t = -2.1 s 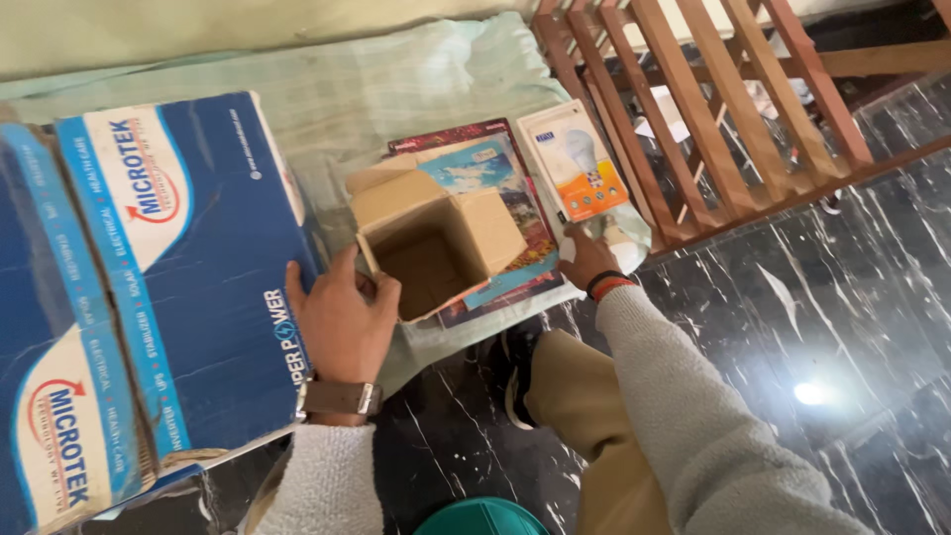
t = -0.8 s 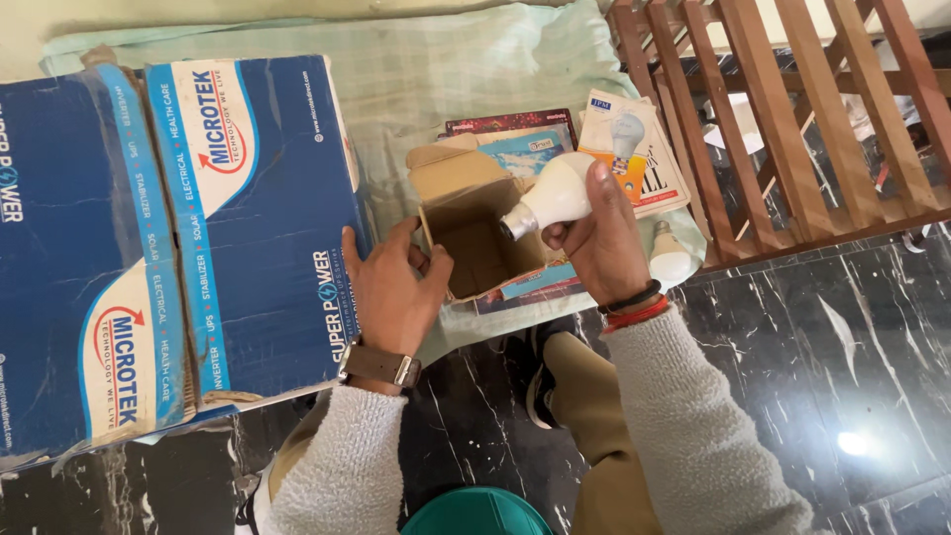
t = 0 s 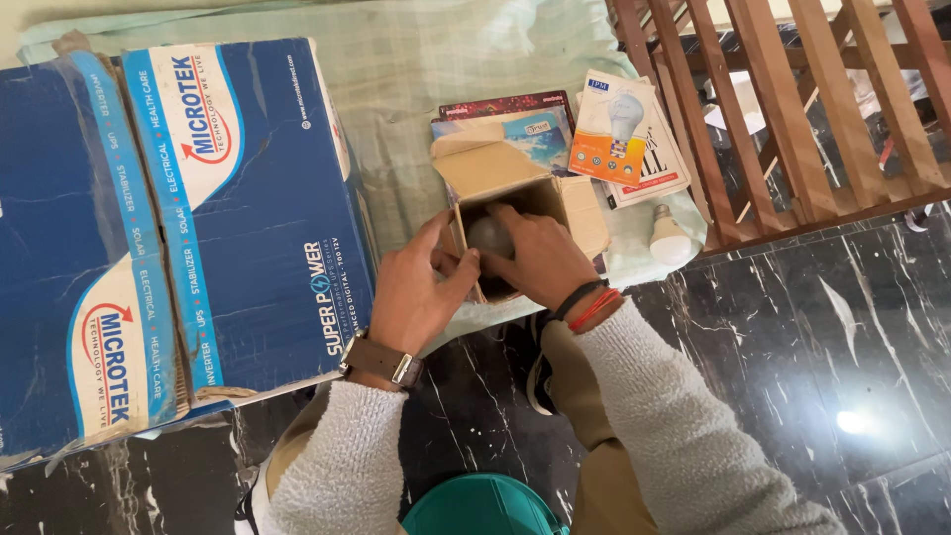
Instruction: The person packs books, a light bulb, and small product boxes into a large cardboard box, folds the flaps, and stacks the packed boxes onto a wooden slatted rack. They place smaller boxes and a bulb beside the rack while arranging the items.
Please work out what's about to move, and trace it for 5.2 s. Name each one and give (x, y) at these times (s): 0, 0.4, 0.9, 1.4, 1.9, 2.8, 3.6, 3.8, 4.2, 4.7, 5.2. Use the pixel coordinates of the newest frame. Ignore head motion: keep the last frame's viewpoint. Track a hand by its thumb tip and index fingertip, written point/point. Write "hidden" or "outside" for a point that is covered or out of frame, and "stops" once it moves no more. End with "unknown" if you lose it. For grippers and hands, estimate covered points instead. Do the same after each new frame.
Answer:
white LED light bulb: (489, 238) (464, 248) stops
white LED light bulb: (669, 239) (669, 239) (662, 214) (649, 242) (631, 157) (549, 209) (515, 238) (515, 237) (495, 236) (481, 249) (481, 249)
red and orange Halonix bulb box: (513, 226) (497, 231) (485, 228) (482, 227) (488, 227) (493, 217) (499, 231) (498, 231) (491, 223) (496, 226) (499, 214)
left hand: (474, 257)/(452, 207) (456, 258)/(438, 217) (442, 252)/(422, 220) (441, 255)/(417, 217) (445, 253)/(424, 215) (450, 239)/(423, 194) (462, 247)/(443, 202) (462, 246)/(444, 203) (460, 243)/(427, 195) (457, 244)/(429, 199) (460, 238)/(428, 183)
right hand: (479, 253)/(491, 211) (554, 167)/(552, 161) (634, 208)/(649, 197) (632, 247)/(646, 230) (624, 169)/(642, 136) (568, 200)/(573, 164) (496, 241)/(520, 198) (497, 240)/(520, 197) (498, 251)/(501, 198) (532, 206)/(550, 175) (550, 208)/(551, 186)

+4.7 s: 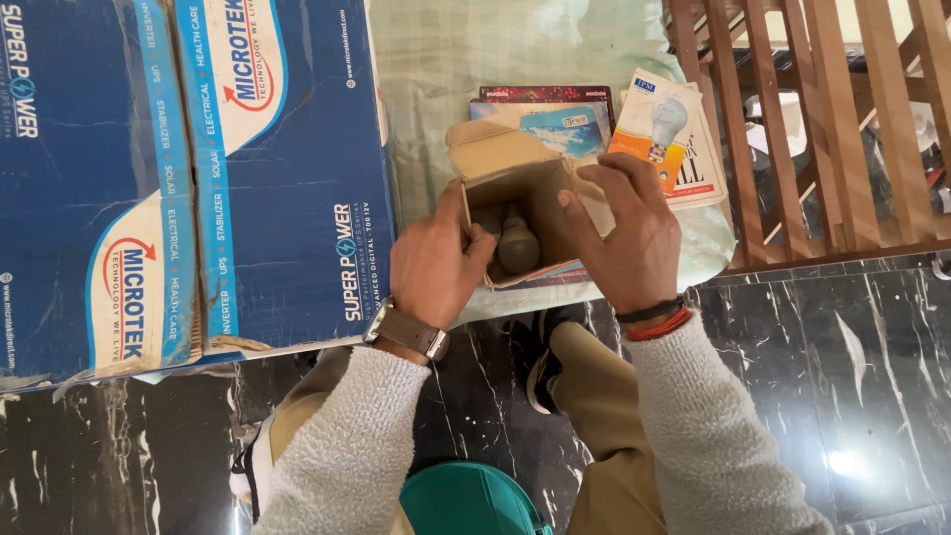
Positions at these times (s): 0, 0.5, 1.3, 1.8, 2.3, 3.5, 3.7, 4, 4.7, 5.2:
red and orange Halonix bulb box: (520, 217) (525, 206) (515, 213) (504, 222) (508, 226) (493, 235) (489, 237) (485, 235) (476, 218) (489, 236)
left hand: (479, 230)/(457, 181) (483, 225)/(459, 164) (434, 179)/(404, 151) (465, 205)/(444, 184) (464, 213)/(441, 184) (441, 221)/(436, 192) (436, 220)/(431, 192) (423, 215)/(419, 189) (418, 212)/(416, 189) (436, 215)/(425, 188)
right hand: (561, 201)/(584, 171) (577, 206)/(581, 185) (565, 214)/(569, 212) (539, 224)/(551, 211) (633, 156)/(605, 181) (564, 187)/(535, 180) (539, 212)/(527, 194) (498, 247)/(510, 211) (492, 250)/(496, 222) (510, 232)/(531, 178)

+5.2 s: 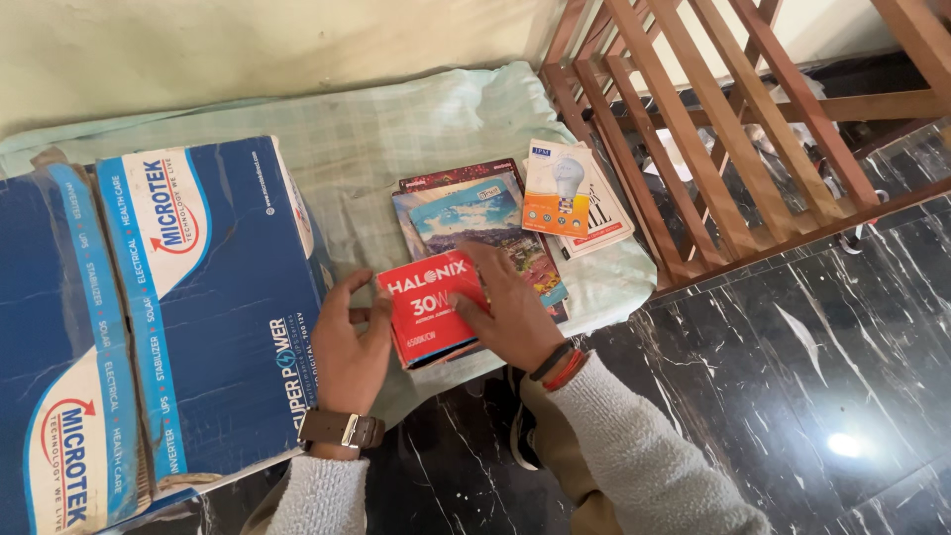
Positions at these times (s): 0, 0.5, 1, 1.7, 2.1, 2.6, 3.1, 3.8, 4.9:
red and orange Halonix bulb box: (435, 306) (463, 288) (463, 289) (406, 246) (403, 244) (383, 238) (371, 236) (371, 242) (427, 217)
left hand: (382, 298)/(367, 274) (477, 342)/(408, 247) (477, 345)/(413, 240) (403, 290)/(304, 236) (337, 281)/(317, 243) (380, 289)/(331, 237) (431, 296)/(292, 244) (411, 287)/(283, 255) (420, 312)/(332, 258)
right hand: (454, 298)/(462, 246) (476, 269)/(494, 252) (481, 263)/(494, 255) (520, 233)/(497, 244) (501, 249)/(488, 253) (472, 282)/(474, 259) (441, 337)/(461, 246) (423, 329)/(472, 225) (520, 260)/(509, 238)

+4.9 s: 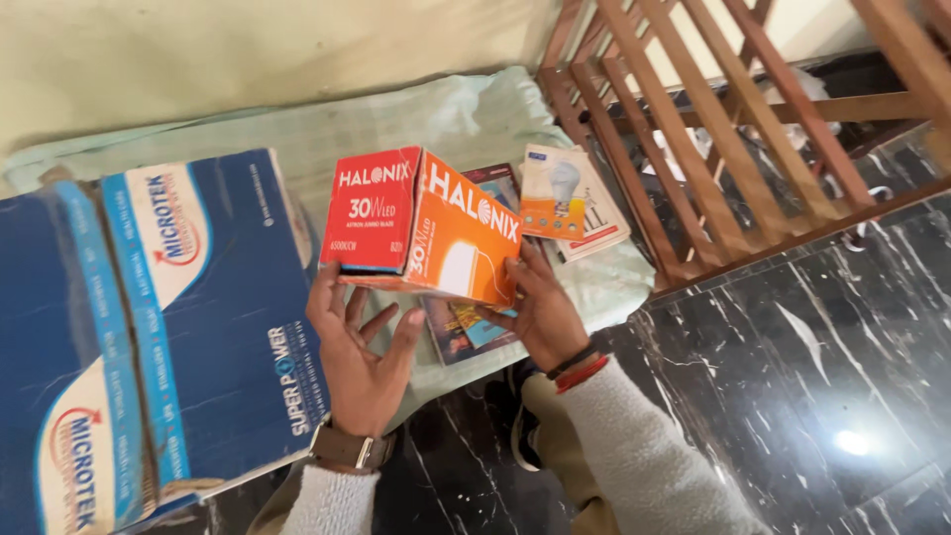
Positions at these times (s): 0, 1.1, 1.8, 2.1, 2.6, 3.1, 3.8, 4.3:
red and orange Halonix bulb box: (422, 226) (696, 166) (763, 205) (761, 189) stops
large blue Microtek cardboard box: (143, 342) (143, 342) (143, 342) (143, 342) (143, 342) (187, 285) (226, 271) (240, 256)
left hand: (417, 317)/(331, 266) (633, 161)/(621, 141) (754, 153)/(737, 144) (714, 175)/(689, 154) (336, 319)/(320, 304) (237, 404)/(179, 372) (231, 399)/(177, 368) (210, 398)/(178, 363)
right hand: (516, 264)/(506, 242) (649, 271)/(628, 251) (679, 292)/(667, 269) (643, 280)/(628, 266) (507, 240)/(482, 242) (432, 254)/(416, 259) (385, 315)/(390, 289) (389, 307)/(393, 270)

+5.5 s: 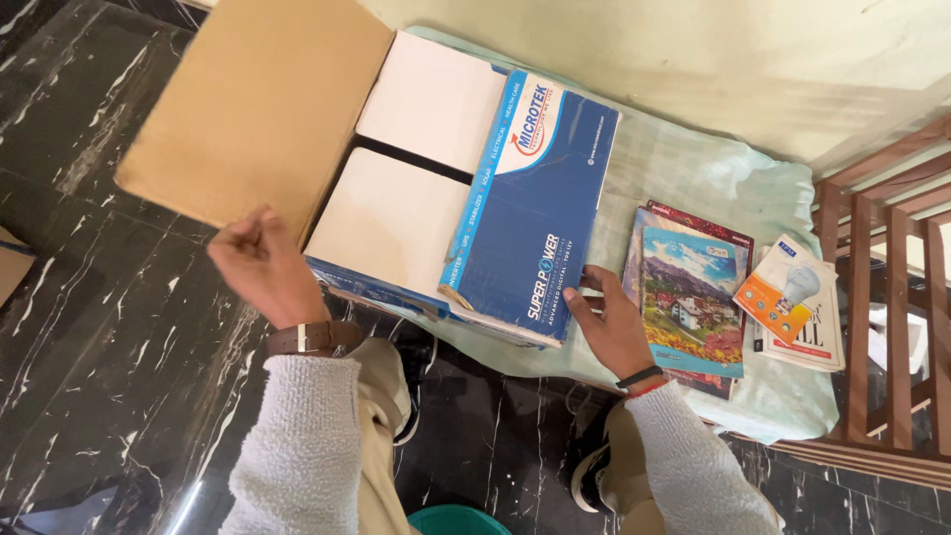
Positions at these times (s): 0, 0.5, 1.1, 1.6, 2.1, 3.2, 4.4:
large blue Microtek cardboard box: (453, 193) (457, 197) (454, 184) (458, 188) (460, 187) (458, 194) (477, 196)
left hand: (271, 213)/(250, 222) (455, 250)/(432, 233) (468, 274)/(498, 252) (576, 340)/(568, 311) (548, 305)/(541, 289) (504, 256)/(485, 234) (513, 275)/(492, 245)
right hand: (569, 292)/(585, 270) (562, 295)/(580, 272) (569, 284)/(576, 263) (742, 277)/(680, 262) (657, 279)/(659, 271) (511, 255)/(533, 223) (535, 177)/(550, 173)

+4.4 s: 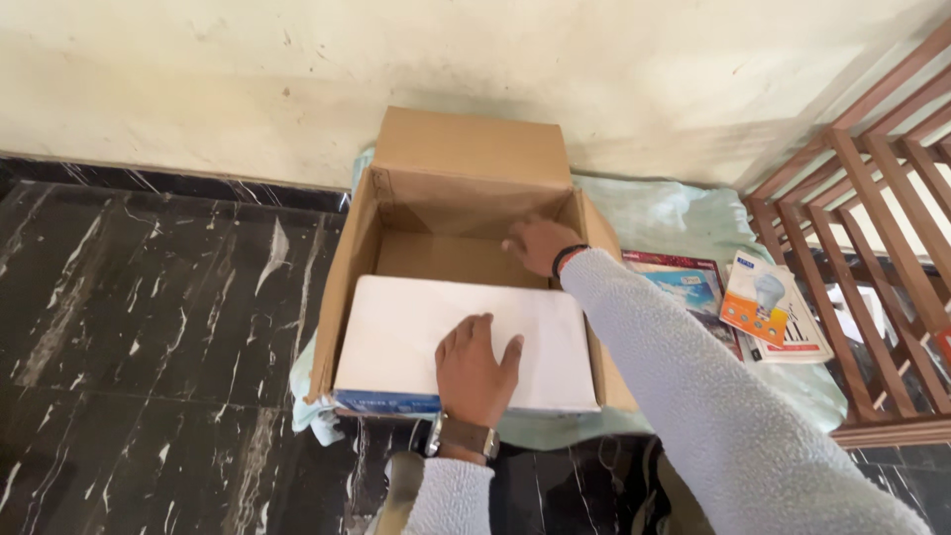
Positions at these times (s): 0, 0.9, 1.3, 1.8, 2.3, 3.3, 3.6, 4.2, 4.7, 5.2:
large blue Microtek cardboard box: (464, 275) (474, 281) (457, 289) (461, 294) (459, 289) (429, 294) (424, 304) (431, 316) (449, 310) (447, 308)
left hand: (516, 340)/(489, 317) (385, 370)/(321, 349) (269, 457)/(193, 436) (409, 378)/(363, 354) (444, 341)/(416, 316) (518, 299)/(500, 281) (518, 310)/(499, 293) (579, 375)/(568, 374) (592, 385)/(578, 382) (596, 371)/(578, 351)
right hand: (507, 246)/(519, 239) (644, 278)/(576, 307) (586, 334)/(563, 327) (544, 376)/(543, 328) (542, 374)/(539, 334) (556, 362)/(577, 306) (549, 381)/(572, 321) (567, 392)/(596, 333) (570, 392)/(590, 338) (642, 342)/(635, 327)

